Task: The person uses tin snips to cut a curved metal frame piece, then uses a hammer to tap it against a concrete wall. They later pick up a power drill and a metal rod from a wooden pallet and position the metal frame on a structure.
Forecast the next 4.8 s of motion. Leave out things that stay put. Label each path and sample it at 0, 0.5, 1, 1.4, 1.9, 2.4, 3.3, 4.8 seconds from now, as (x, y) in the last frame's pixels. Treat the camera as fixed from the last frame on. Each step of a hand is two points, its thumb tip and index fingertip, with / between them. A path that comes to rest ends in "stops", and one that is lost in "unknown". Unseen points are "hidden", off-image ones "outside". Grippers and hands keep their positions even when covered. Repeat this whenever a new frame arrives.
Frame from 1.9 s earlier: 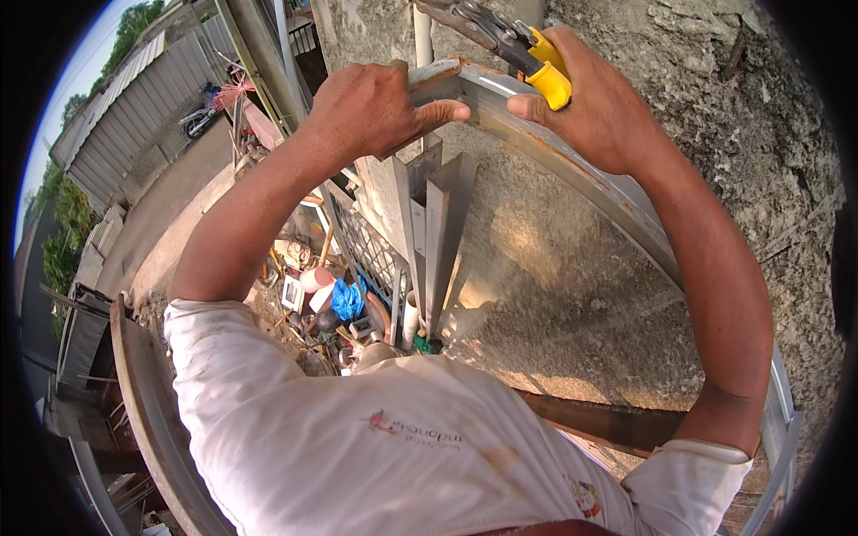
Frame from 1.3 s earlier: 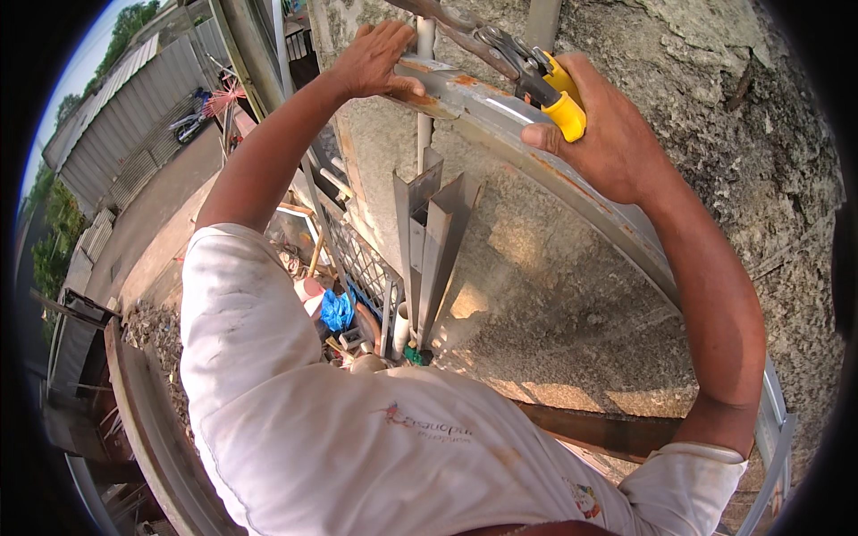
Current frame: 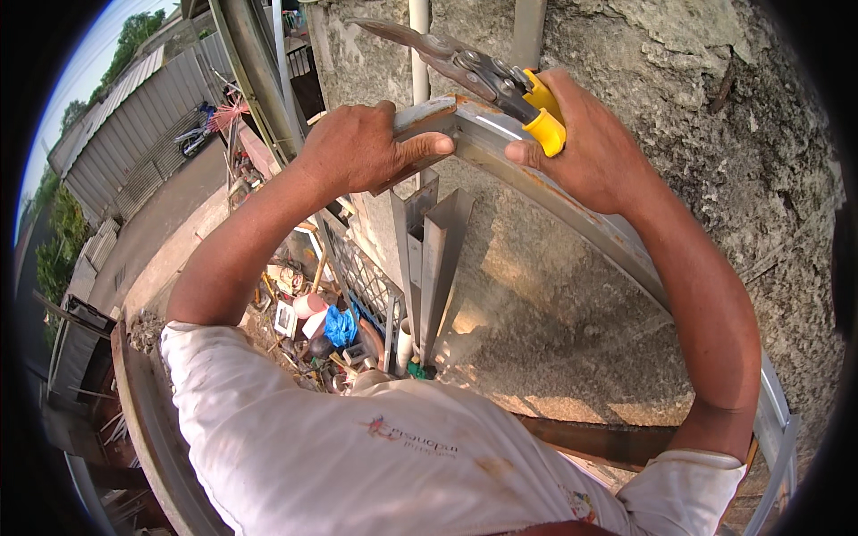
short rusty metal channel piece: (418, 127) (409, 112) (413, 145) (413, 123) (405, 113) (420, 142) (418, 110) (405, 136)
left hand: (449, 149)/(378, 137) (400, 87)/(395, 68) (426, 137)/(371, 136) (387, 157)/(385, 79) (377, 132)/(381, 75) (406, 124)/(394, 115) (387, 130)/(402, 68) (389, 124)/(364, 136)

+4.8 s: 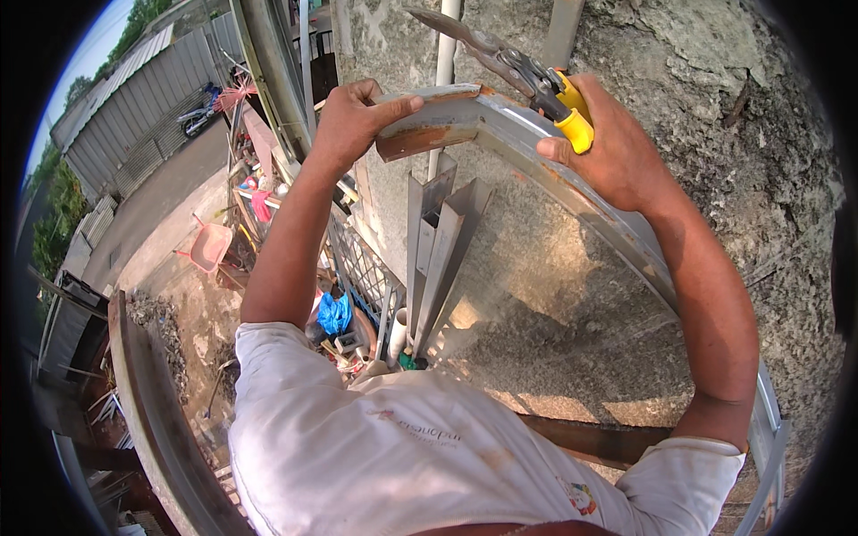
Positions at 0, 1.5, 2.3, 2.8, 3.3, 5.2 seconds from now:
yellow-handled tin snips: (528, 75) (543, 83) (547, 87) (551, 86) (550, 88) (571, 88)
long grey metal channel: (597, 208) (587, 202) (583, 200) (586, 201) (587, 197) (572, 179)
short rusty metal channel piece: (429, 121) (433, 97) (423, 108) (430, 109) (432, 98) (445, 94)
left hand: (414, 107)/(387, 117) (398, 61)/(401, 69) (393, 81)/(387, 86) (393, 88)/(387, 89) (394, 66)/(395, 70) (408, 62)/(419, 64)
right hand: (535, 148)/(564, 88) (535, 155)/(565, 85) (536, 156)/(566, 85) (539, 156)/(572, 88) (536, 161)/(577, 96) (540, 156)/(581, 95)

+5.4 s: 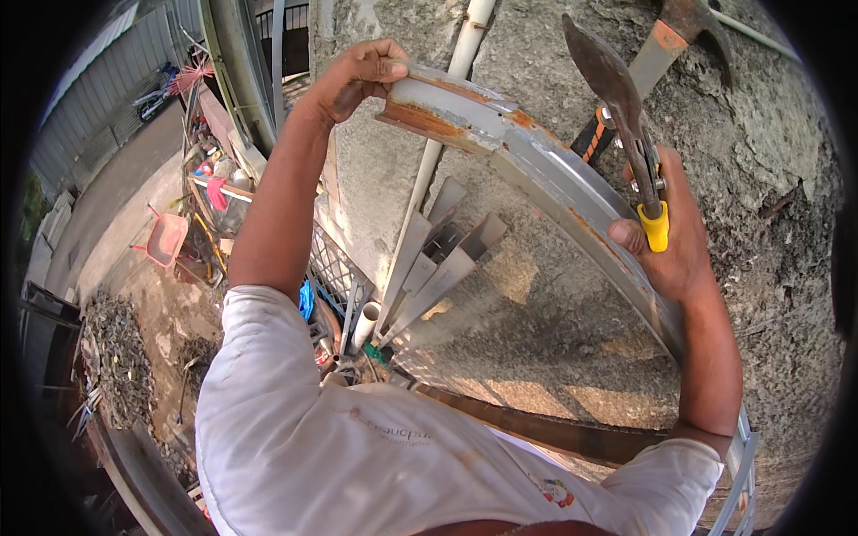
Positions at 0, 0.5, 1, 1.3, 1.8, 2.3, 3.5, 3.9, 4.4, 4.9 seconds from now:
long grey metal channel: (606, 239) (603, 233) (602, 232) (605, 232) (602, 236) (600, 235) (594, 220) (598, 228) (602, 249) (599, 232)
short rusty metal channel piece: (445, 109) (439, 119) (443, 142) (475, 156) (453, 102) (482, 165) (451, 100) (439, 110) (492, 173) (440, 108)
left hand: (409, 74)/(408, 73) (402, 84)/(398, 81) (421, 137)/(402, 114) (472, 169)/(446, 144) (410, 51)/(420, 53) (493, 202)/(460, 145) (420, 120)/(415, 55) (386, 60)/(395, 68) (531, 265)/(501, 155) (380, 70)/(387, 55)

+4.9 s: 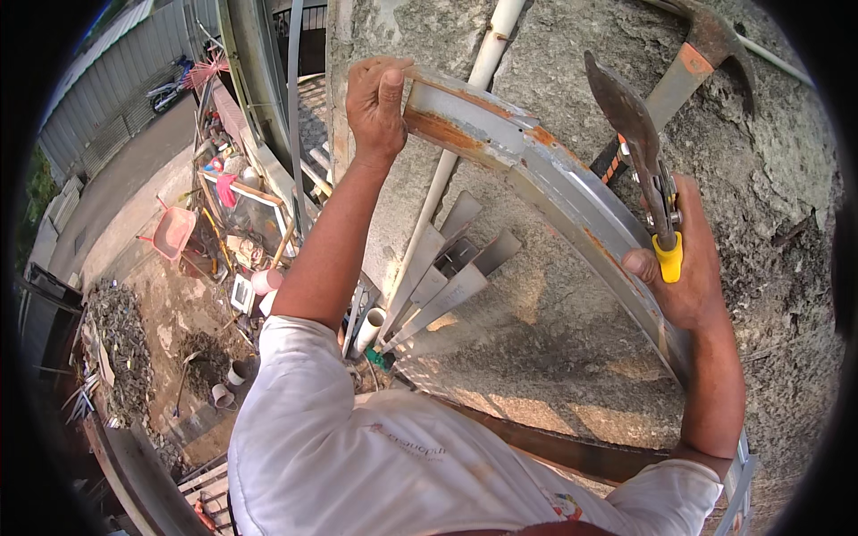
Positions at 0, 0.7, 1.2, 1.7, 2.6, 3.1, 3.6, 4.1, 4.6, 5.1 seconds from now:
yellow-handled tin snips: (652, 181) (652, 181) (654, 185) (649, 183) (643, 182) (637, 176) (635, 180) (634, 180) (630, 175) (634, 182)
short rusty metal channel piece: (464, 121) (518, 187) (481, 117) (473, 170) (469, 119) (513, 202) (456, 130) (463, 126) (502, 179) (474, 116)
left hand: (406, 78)/(412, 62) (551, 311)/(503, 185) (433, 64)/(410, 53) (415, 149)/(416, 122) (407, 61)/(419, 68) (517, 275)/(502, 176) (398, 140)/(423, 72) (410, 135)/(435, 73) (463, 218)/(516, 154) (425, 117)/(445, 61)

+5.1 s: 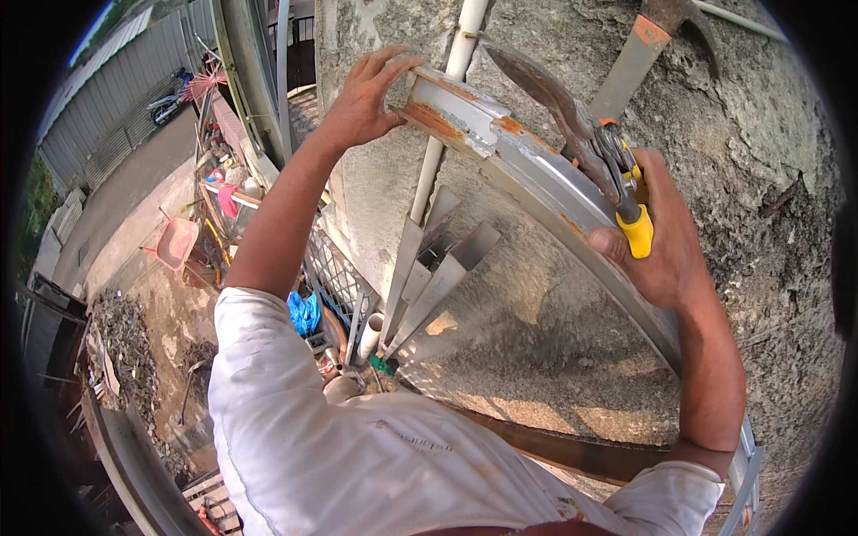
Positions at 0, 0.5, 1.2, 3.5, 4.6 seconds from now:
yellow-handled tin snips: (601, 158) (585, 147) (585, 142) hidden (390, 420)
short rusty metal channel piece: (450, 113) (427, 144) (415, 148) hidden hidden
left hand: (405, 118)/(417, 62) (383, 177)/(370, 120) (388, 190)/(366, 142) (285, 407)/(264, 388) (212, 442)/(197, 440)

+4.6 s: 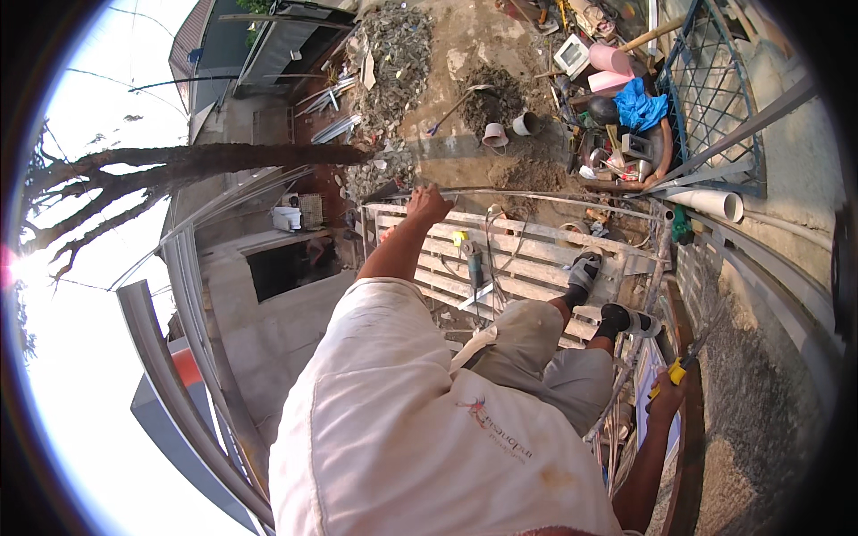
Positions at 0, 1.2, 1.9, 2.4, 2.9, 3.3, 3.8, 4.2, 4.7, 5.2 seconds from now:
yellow-handled tin snips: (678, 367) (614, 312) (603, 307) (600, 300) (602, 310) (599, 324) (546, 284) (533, 277) (539, 283) (539, 283)
left hand: (453, 204)/(433, 189) (625, 335)/(636, 329) (621, 333)/(620, 319) (602, 328)/(613, 311) (602, 339)/(614, 316) (603, 348)/(609, 325) (544, 298)/(536, 281) (532, 287)/(525, 272) (542, 299)/(531, 275) (535, 273)/(534, 254)
right hand: (662, 370)/(670, 365) (602, 345)/(632, 329) (588, 335)/(621, 331) (621, 315)/(644, 312) (609, 304)/(632, 314) (609, 310)/(624, 324) (582, 432)/(587, 444) (575, 459)/(585, 467) (580, 462)/(589, 475) (587, 427)/(596, 433)

